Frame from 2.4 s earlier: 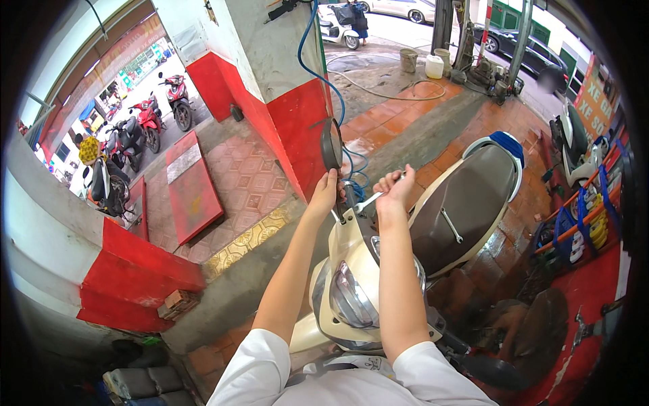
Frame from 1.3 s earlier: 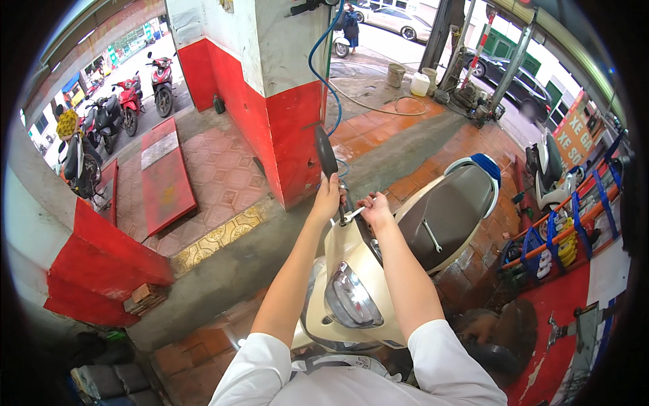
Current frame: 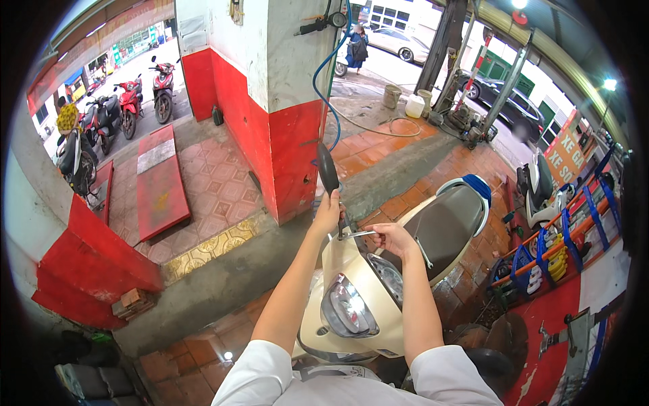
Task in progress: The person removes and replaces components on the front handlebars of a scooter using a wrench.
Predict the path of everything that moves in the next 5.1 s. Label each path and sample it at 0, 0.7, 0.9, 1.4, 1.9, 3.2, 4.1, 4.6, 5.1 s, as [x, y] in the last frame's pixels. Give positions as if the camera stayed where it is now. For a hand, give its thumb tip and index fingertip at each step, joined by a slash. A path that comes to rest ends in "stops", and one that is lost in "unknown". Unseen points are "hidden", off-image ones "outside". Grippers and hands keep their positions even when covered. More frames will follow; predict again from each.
silver open-end wrench: [363, 233] [354, 246] [351, 246] [356, 230] hidden [322, 243] [311, 239] [317, 237] [320, 227]
left hand: [336, 190]/[340, 198] [336, 189]/[340, 197] [338, 189]/[341, 197] [337, 189]/[339, 196] [340, 192]/[344, 200] [318, 246]/[311, 247] [306, 244]/[303, 242] [312, 239]/[311, 236] [316, 229]/[310, 227]
right hand: [374, 226]/[367, 230] [357, 251]/[357, 252] [350, 258]/[353, 256] [358, 234]/[370, 227] [335, 206]/[333, 201] [325, 208]/[320, 196] [318, 196]/[324, 202] [321, 196]/[331, 201] [320, 197]/[330, 200]

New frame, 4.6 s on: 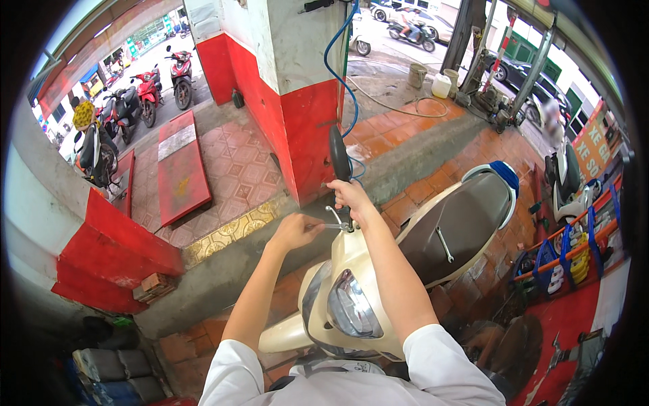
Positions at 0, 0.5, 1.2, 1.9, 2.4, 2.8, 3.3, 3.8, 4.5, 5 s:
silver open-end wrench: [327, 226] [330, 216] [335, 220] [339, 234] [342, 233] [339, 235] [339, 235] [337, 236] [289, 231] [342, 225]
left hand: [321, 229]/[321, 226] [326, 218]/[320, 215] [330, 219]/[326, 217] [338, 239]/[335, 240] [341, 235]/[335, 244] [337, 236]/[331, 244] [336, 234]/[335, 245] [337, 234]/[337, 247] [295, 232]/[299, 243] [337, 230]/[335, 228]
right hand: [330, 183]/[341, 189] [330, 184]/[340, 188] [330, 184]/[339, 188] [329, 185]/[339, 188] [329, 184]/[339, 188] [327, 184]/[339, 187] [327, 184]/[337, 188] [328, 184]/[336, 189] [332, 181]/[334, 182] [346, 240]/[341, 232]

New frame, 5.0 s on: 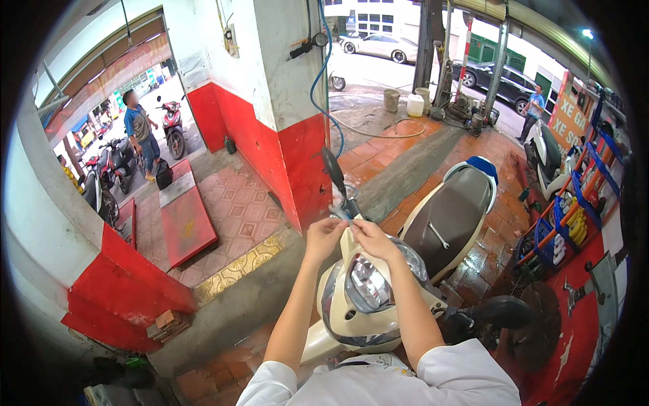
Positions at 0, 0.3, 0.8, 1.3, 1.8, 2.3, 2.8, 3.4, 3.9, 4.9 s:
silver open-end wrench: [344, 217] [371, 181] [366, 192] [359, 200] [360, 207] [365, 204] [410, 290] [467, 345] [458, 321] [439, 278]
left hand: [341, 221]/[339, 222] [349, 199]/[335, 206] [341, 206]/[342, 207] [342, 213]/[342, 213] [347, 220]/[347, 216] [347, 223]/[345, 219] [407, 296]/[415, 282] [447, 312]/[451, 303] [445, 310]/[443, 304] [439, 308]/[436, 307]
right hand: [349, 227]/[344, 225] [366, 185]/[361, 192] [359, 193]/[357, 200] [349, 209]/[351, 213] [352, 217]/[354, 219] [355, 216]/[360, 218] [401, 291]/[395, 300] [462, 340]/[447, 350] [442, 301]/[437, 297] [433, 293]/[437, 294]

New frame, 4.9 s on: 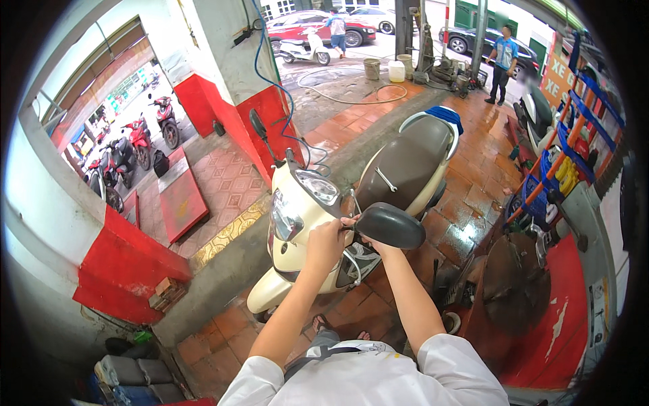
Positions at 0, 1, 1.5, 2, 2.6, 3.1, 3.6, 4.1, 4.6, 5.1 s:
silver open-end wrench: [356, 206] [356, 210] [351, 205] [359, 211] [358, 212] [355, 211] [353, 210] [352, 213] [356, 213] [378, 220]
right hand: [350, 220]/[359, 224] [351, 228]/[356, 232] [339, 216]/[346, 222] [342, 220]/[349, 225] [344, 221]/[346, 224] [349, 233]/[352, 233] [343, 226]/[350, 227] [346, 227]/[348, 225] [351, 230]/[351, 226] [371, 231]/[371, 226]

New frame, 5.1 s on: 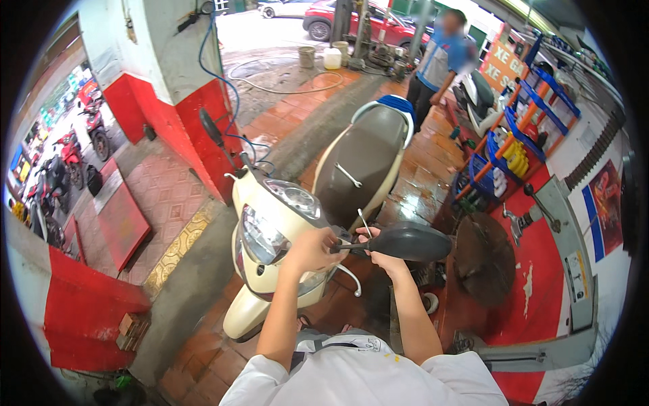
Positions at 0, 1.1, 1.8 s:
silver open-end wrench: [366, 226] [365, 196] [359, 198]
left hand: [343, 257]/[333, 243] [327, 196]/[321, 197] [322, 193]/[316, 194]
right hand: [361, 239]/[358, 233] [366, 203]/[360, 202] [361, 203]/[353, 200]

